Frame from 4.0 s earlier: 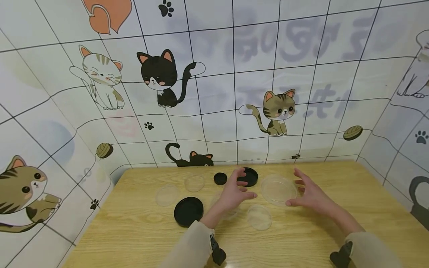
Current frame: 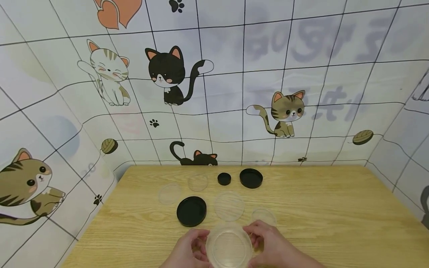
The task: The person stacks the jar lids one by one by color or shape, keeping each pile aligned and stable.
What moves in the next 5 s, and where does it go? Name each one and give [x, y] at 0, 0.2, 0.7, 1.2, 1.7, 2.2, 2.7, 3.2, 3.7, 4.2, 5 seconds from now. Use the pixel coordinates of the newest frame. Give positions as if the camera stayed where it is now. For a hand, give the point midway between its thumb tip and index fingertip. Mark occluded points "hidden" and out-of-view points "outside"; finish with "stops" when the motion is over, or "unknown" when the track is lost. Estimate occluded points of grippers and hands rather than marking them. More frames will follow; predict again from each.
medium clear plastic lid: [229, 206] [229, 206] [229, 206] [229, 206] [229, 206] [229, 206] [229, 206] [229, 205] [228, 205] [230, 201] [224, 226]
left hand: [214, 251] [212, 252] [212, 255] [213, 254] [212, 233] [218, 193] [220, 195] [222, 200] [223, 203] [223, 198] [216, 225]
right hand: [246, 246] [244, 249] [245, 250] [246, 249] [246, 235] [246, 199] [244, 202] [242, 206] [241, 205] [243, 200] [239, 226]

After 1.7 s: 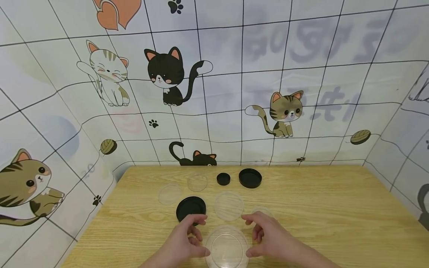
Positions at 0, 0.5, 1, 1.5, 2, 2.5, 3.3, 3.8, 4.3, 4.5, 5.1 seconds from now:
medium clear plastic lid: [229, 205] [229, 205] [229, 205] [228, 204] [227, 205] [229, 200] [224, 225] [222, 246] stops
left hand: [212, 233] [217, 193] [219, 195] [222, 200] [222, 203] [223, 197] [215, 225] [214, 248] stops
right hand: [245, 235] [245, 198] [243, 201] [242, 206] [240, 205] [242, 200] [239, 226] [236, 244] [236, 247] stops

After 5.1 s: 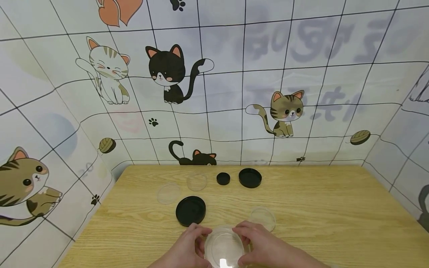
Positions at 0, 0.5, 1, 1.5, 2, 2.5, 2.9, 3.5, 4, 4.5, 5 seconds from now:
left hand: [215, 251] [216, 237] [216, 223] [199, 208] [171, 194] [153, 192] [153, 188] [156, 190] [157, 192] stops
right hand: [237, 249] [239, 235] [241, 219] [228, 206] [212, 193] [196, 181] [181, 182] [177, 185] [176, 187] [175, 189] [173, 190]

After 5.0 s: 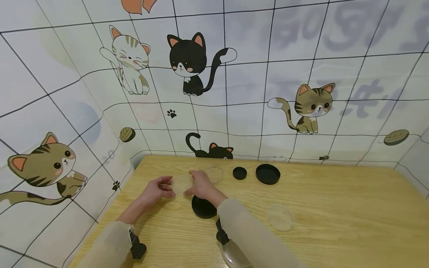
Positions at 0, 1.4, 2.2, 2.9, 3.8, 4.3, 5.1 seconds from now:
small frosted plastic lid: [182, 185] [180, 180] [193, 181] [219, 204] [238, 240] [238, 243] [237, 244]
left hand: [176, 186] [174, 180] [186, 183] [213, 206] [233, 244] stops
right hand: [189, 183] [187, 180] [200, 181] [230, 204] [251, 242] [252, 247] [250, 248]

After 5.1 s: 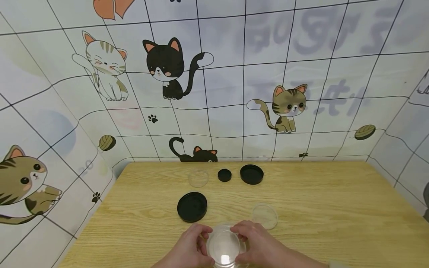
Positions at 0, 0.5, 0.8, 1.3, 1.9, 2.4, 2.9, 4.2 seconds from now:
left hand: [216, 248] [217, 245] [217, 228] [216, 201] [190, 173] [186, 174] [188, 175] [193, 179]
right hand: [235, 249] [235, 242] [238, 226] [241, 199] [214, 175] [206, 175] [207, 174] [206, 177]

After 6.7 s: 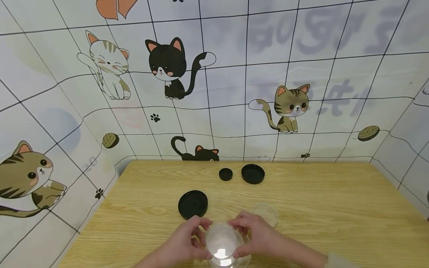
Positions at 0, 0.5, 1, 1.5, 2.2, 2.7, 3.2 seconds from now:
left hand: [215, 240] [215, 245] [216, 247] [216, 247] [215, 228] [238, 207] [253, 204]
right hand: [231, 240] [231, 245] [231, 246] [233, 247] [244, 226] [272, 211] [277, 214]

